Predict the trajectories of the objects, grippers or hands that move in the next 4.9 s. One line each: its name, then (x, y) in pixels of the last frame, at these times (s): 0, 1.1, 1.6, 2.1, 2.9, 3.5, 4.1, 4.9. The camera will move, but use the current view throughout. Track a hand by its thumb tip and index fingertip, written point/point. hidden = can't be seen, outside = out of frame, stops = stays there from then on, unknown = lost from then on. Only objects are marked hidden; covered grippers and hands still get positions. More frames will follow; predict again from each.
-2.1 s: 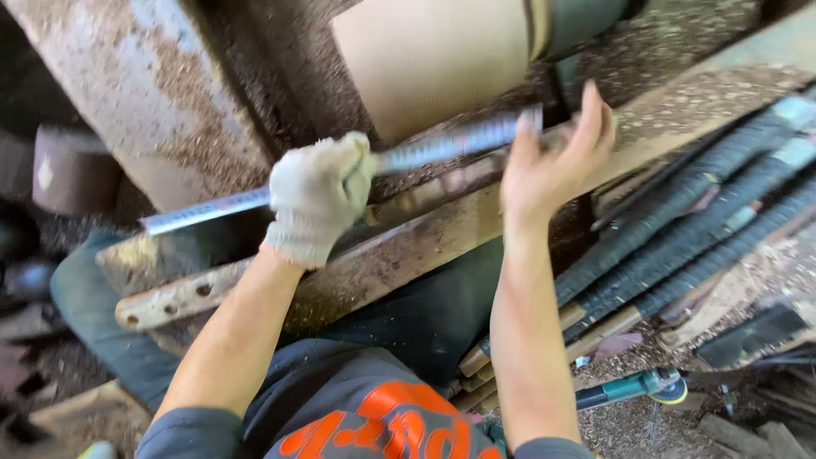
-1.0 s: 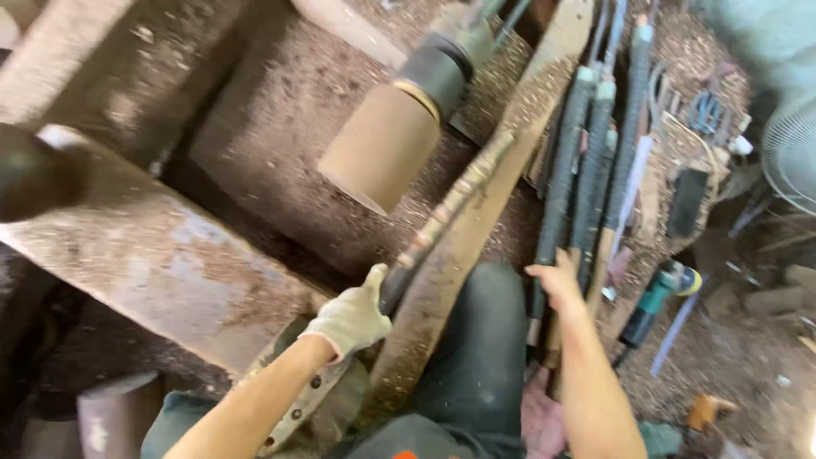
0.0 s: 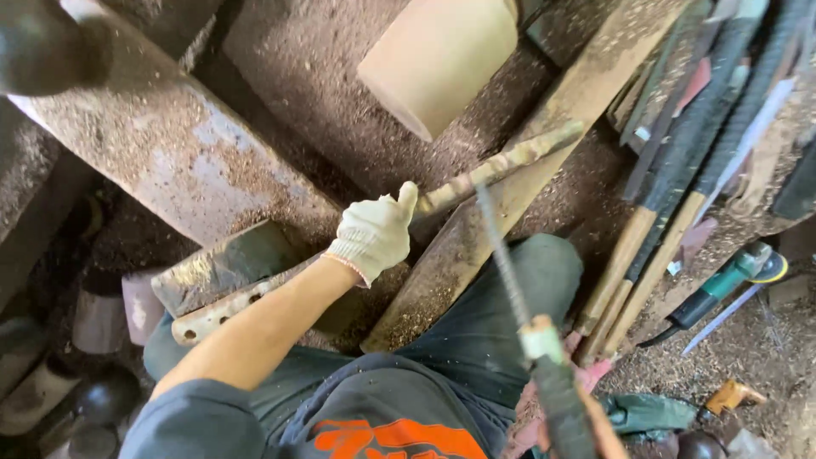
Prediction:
long turning chisel with black wrapped handle: (558, 389) (489, 313) (495, 312) (511, 338) (515, 346) (516, 348) (503, 316) (512, 321)
notched wooden tool-rest bar with holes: (380, 227) (396, 208) (402, 207) (407, 204) (408, 204) (408, 201) (409, 200) (416, 198)
left hand: (392, 225)/(402, 197) (436, 216)/(442, 194) (439, 215)/(444, 196) (440, 213)/(445, 194) (441, 213)/(445, 194) (441, 213)/(445, 194) (442, 215)/(444, 193) (445, 209)/(450, 188)
right hand: (580, 406)/(559, 368) (545, 421)/(555, 369) (537, 421)/(547, 369) outside/(559, 431) (570, 400)/(551, 400) (573, 409)/(559, 396) (568, 409)/(555, 377) (560, 398)/(548, 375)

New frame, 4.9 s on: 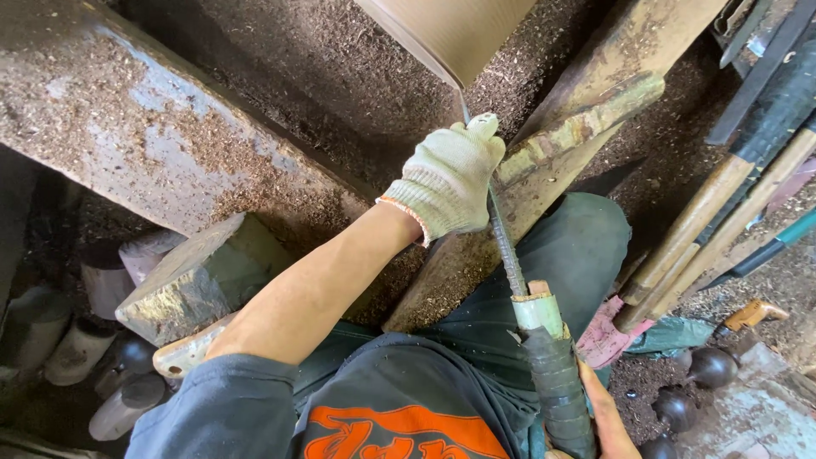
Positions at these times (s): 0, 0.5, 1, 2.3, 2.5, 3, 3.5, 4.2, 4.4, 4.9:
long turning chisel with black wrapped handle: (552, 367) (557, 364) (557, 358) (564, 352) (561, 349) stops
notched wooden tool-rest bar with holes: (440, 204) (447, 204) (449, 194) (440, 198) (437, 204) (434, 211) (437, 210) (430, 199) (422, 209) (424, 206)
left hand: (474, 196)/(484, 169) (473, 200)/(479, 172) (476, 192)/(485, 164) (476, 199)/(475, 170) (478, 199)/(478, 168) (469, 197)/(473, 167) (476, 184)/(477, 163) (479, 182)/(461, 157) (477, 182)/(475, 149) (488, 167)/(479, 142)
right hand: (579, 384)/(567, 355) (551, 438)/(585, 359) (549, 430)/(584, 354) (564, 430)/(589, 348) (559, 429)/(579, 343) (555, 427)/(580, 345) (554, 418)/(580, 339) (589, 345)/(567, 344) (587, 353)/(563, 351) (565, 425)/(588, 349)

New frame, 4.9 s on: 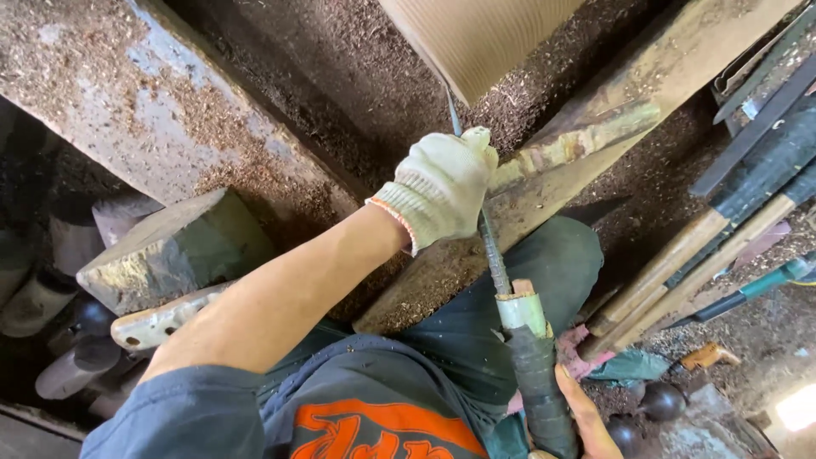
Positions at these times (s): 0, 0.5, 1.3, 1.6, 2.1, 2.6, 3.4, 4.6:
long turning chisel with black wrapped handle: (534, 366) (544, 364) (551, 356) (556, 355) (550, 352) (554, 345) (555, 341) (547, 334)
left hand: (482, 181)/(475, 156) (473, 207)/(478, 180) (474, 219)/(478, 191) (475, 215)/(479, 189) (478, 219)/(481, 187) (476, 219)/(479, 190) (478, 214)/(479, 187) (471, 211)/(471, 185)
right hand: (531, 447)/(561, 373) (550, 425)/(565, 367) (548, 432)/(570, 354) (553, 429)/(576, 354) (551, 418)/(574, 347) (552, 415)/(571, 343) (550, 403)/(571, 334) (549, 397)/(560, 329)

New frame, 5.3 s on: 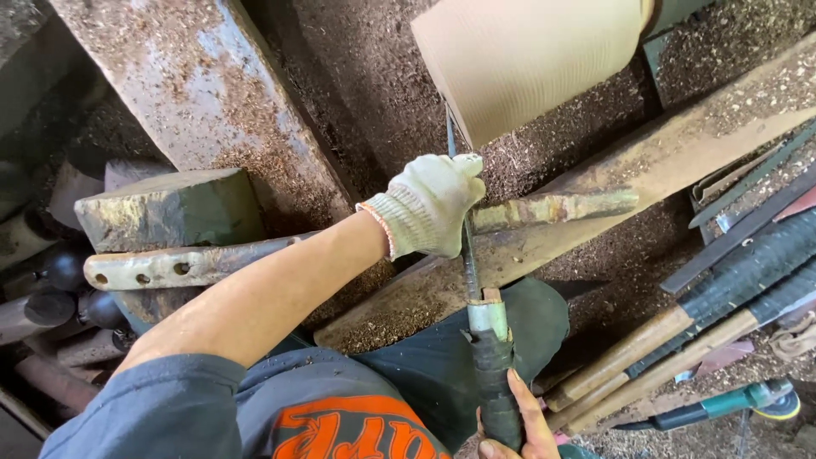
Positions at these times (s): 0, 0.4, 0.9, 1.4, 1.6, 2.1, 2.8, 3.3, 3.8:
long turning chisel with black wrapped handle: (493, 370) (494, 360) (494, 359) (495, 359) (496, 355) (508, 344) outside (769, 229) (801, 183)
notched wooden tool-rest bar with holes: (380, 231) (380, 230) (381, 226) (380, 226) (376, 227) (375, 218) (280, 222) stops
left hand: (446, 234)/(452, 209) (450, 227)/(455, 206) (448, 228)/(455, 203) (449, 232)/(456, 201) (450, 229)/(458, 201) (457, 222)/(471, 188) (430, 93)/(417, 67) (380, 93)/(370, 76) (399, 98)/(357, 1)
right hand: (483, 437)/(511, 375) (484, 438)/(508, 368) (486, 431)/(512, 366) (489, 434)/(514, 361) (496, 422)/(524, 360) (509, 421)/(533, 347) outside (712, 238)/outside (643, 333)/(657, 331)

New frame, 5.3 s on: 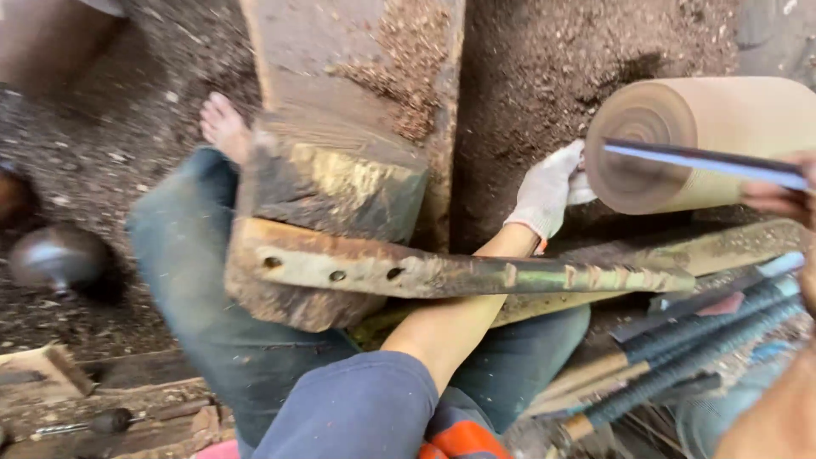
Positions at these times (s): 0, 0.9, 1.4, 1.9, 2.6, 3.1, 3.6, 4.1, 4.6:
flexible metal measuring strip: (784, 175) (745, 128) (738, 139) (511, 182) (525, 189) (528, 187) (524, 185) (557, 209) (674, 378)
left hand: (575, 147)/(594, 150) (562, 140)/(573, 144) (556, 143)/(565, 148) (622, 431)/(666, 410) (632, 220)/(614, 212) (630, 208)/(615, 203) (627, 204)/(612, 203) (678, 230)/(652, 230) (730, 277)/(810, 222)
right hand: (813, 173)/(791, 166) (711, 128)/(713, 123) (696, 135)/(702, 126) (593, 257)/(586, 247) (709, 203)/(716, 195) (713, 189)/(731, 178) (711, 185)/(725, 174) (733, 230)/(773, 230) (589, 404)/(586, 395)

